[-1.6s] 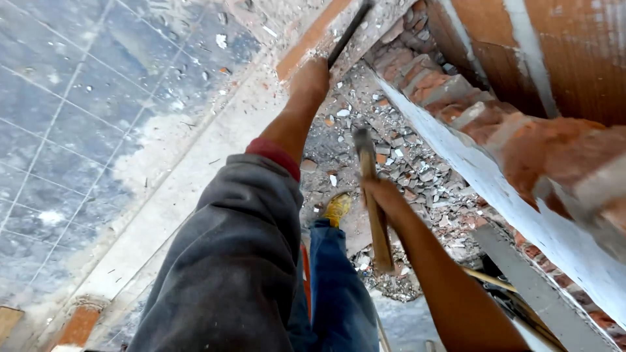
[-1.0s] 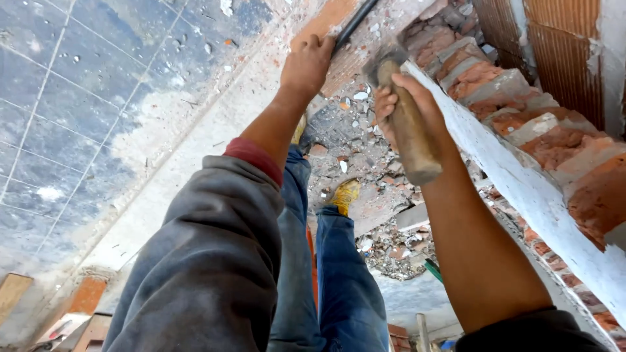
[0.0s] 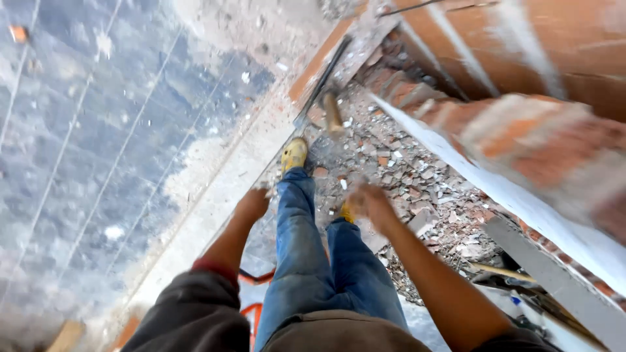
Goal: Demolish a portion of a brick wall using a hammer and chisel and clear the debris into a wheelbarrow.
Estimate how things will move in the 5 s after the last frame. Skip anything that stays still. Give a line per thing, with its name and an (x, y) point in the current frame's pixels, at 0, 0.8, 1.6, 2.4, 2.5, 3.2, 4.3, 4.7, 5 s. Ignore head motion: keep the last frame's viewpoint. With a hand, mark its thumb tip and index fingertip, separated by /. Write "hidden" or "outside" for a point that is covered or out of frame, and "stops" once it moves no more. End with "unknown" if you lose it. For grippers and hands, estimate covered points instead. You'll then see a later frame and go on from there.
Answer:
long white-plastered brick: (523, 137) (523, 137) (573, 87) (548, 219) (511, 230) (304, 247) hidden hidden hidden
left hand: (266, 200)/(267, 191) outside outside outside outside outside outside outside outside
right hand: (358, 187)/(355, 191) outside outside outside outside outside outside outside outside

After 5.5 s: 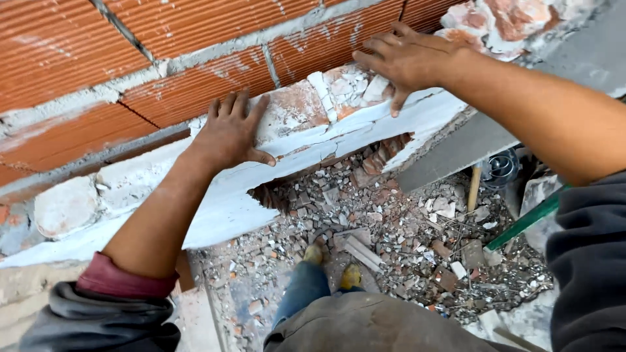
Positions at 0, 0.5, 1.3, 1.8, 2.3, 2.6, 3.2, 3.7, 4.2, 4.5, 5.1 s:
broad white-plastered brick: (271, 117) (271, 117) (272, 125) (255, 107) (227, 142) (226, 148) (427, 184) (361, 335) outside hidden hidden
left hand: (274, 166)/(267, 96) (276, 166)/(282, 106) (274, 159)/(287, 103) (258, 149)/(248, 80) (217, 199)/(200, 131) (217, 203)/(193, 137) (398, 225)/(412, 175) (373, 335)/(382, 322) (353, 347)/(355, 338) (362, 348)/(366, 339) (226, 205)/(198, 174)
right hand: (399, 120)/(355, 55) (400, 122)/(359, 70) (407, 116)/(365, 65) (405, 115)/(364, 64) (414, 118)/(374, 65) (406, 113)/(366, 59) (407, 217)/(397, 223) (372, 349)/(356, 340) outside outside (375, 292)/(373, 287)

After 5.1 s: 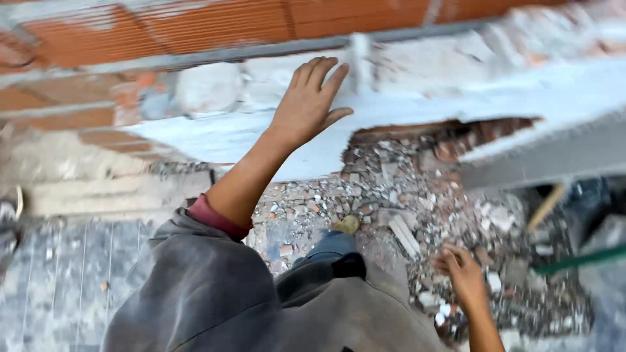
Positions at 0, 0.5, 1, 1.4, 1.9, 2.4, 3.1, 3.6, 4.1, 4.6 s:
rounded white mortar slab: (209, 89) (209, 89) (223, 91) (226, 95) (225, 83) (227, 99) (226, 54) (429, 145) (381, 314) outside
irregular white mortar slab: (274, 80) (274, 80) (271, 82) (266, 84) (265, 74) (267, 91) (264, 66) (472, 163) outside outside
left hand: (348, 115)/(341, 70) (232, 136)/(232, 65) (238, 131)/(232, 63) (233, 132)/(235, 64) (223, 118)/(221, 39) (233, 128)/(228, 67) (217, 34)/outside (485, 156)/(460, 104) outside/(402, 338) outside/(371, 350)
right hand: (448, 253)/(443, 249) (318, 150)/(317, 100) (290, 122)/(273, 66) (291, 118)/(270, 64) (292, 104)/(268, 48) (296, 119)/(267, 73) (276, 100)/(275, 51) (464, 174)/(440, 162) outside/(380, 341) outside

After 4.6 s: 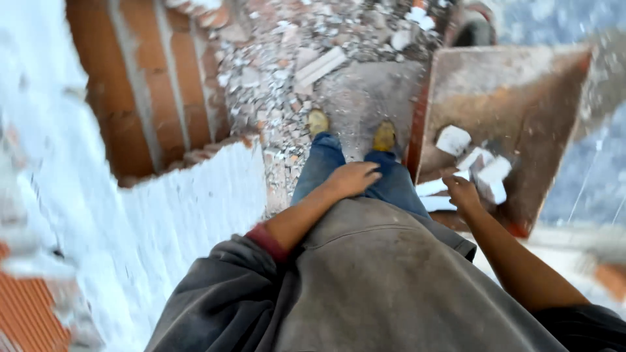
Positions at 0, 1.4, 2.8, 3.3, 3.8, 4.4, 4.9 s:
small white mortar chunk: hidden (77, 208) (440, 137) stops
narrow white mortar chunk: hidden (32, 197) (453, 154) stops
left hand: (380, 176)/(378, 169) outside (384, 195)/(382, 180) (188, 173)/(180, 160) (29, 133)/outside outside outside
right hand: (443, 176)/(446, 178) (11, 263)/outside (442, 197)/(442, 196) (334, 146)/(339, 136) (31, 134)/outside outside outside

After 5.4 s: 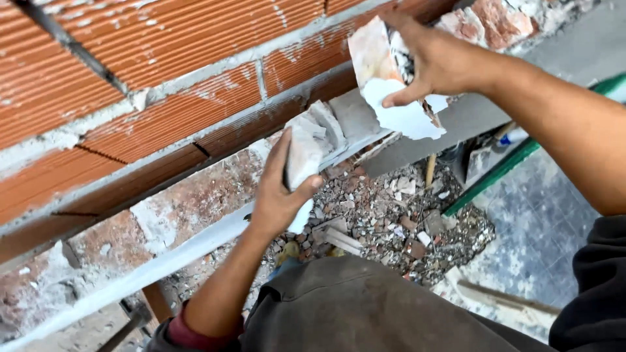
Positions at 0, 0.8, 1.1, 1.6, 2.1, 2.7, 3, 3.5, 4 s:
flat white mortar slab: (302, 171) (403, 351) outside hidden hidden hidden hidden hidden hidden
brick chunk with jagged white plaster: (393, 78) outside outside outside hidden hidden hidden hidden hidden
ridged gray-white mortar chunk: (325, 127) (325, 127) (325, 127) (325, 127) (325, 127) (325, 127) (330, 121) (362, 151) (418, 305)
gray-white mortar chunk: (356, 115) (356, 115) (356, 115) (356, 115) (356, 115) (356, 115) (358, 114) (416, 155) (425, 328)
left hand: (326, 177)/(292, 127) (422, 324)/(430, 342) outside outside (370, 286)/(367, 282) (350, 159)/(330, 87) (339, 155)/(325, 91) (366, 190)/(350, 115) (417, 325)/(418, 288)
right hand: (397, 109)/(390, 16) (449, 349)/(504, 339) outside outside outside (389, 223)/(401, 187) (377, 150)/(350, 83) (416, 182)/(407, 128) (453, 324)/(432, 304)

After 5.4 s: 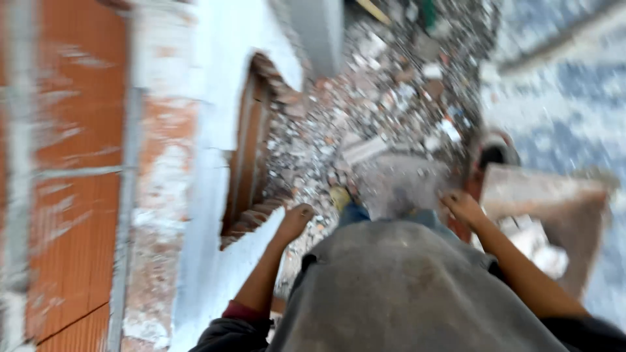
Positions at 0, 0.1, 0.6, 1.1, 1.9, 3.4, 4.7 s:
clump of broken brick and mortar: outside outside outside outside outside (482, 262) hidden
left hand: (313, 212)/(314, 208) (306, 196)/(309, 191) outside outside (209, 19)/outside (448, 279)/(468, 245) (340, 207)/(334, 190)
right hand: (440, 199)/(442, 201) (426, 190)/(429, 193) (387, 137)/(388, 132) (403, 90)/(401, 89) outside (513, 283)/(502, 277) (470, 221)/(470, 230)

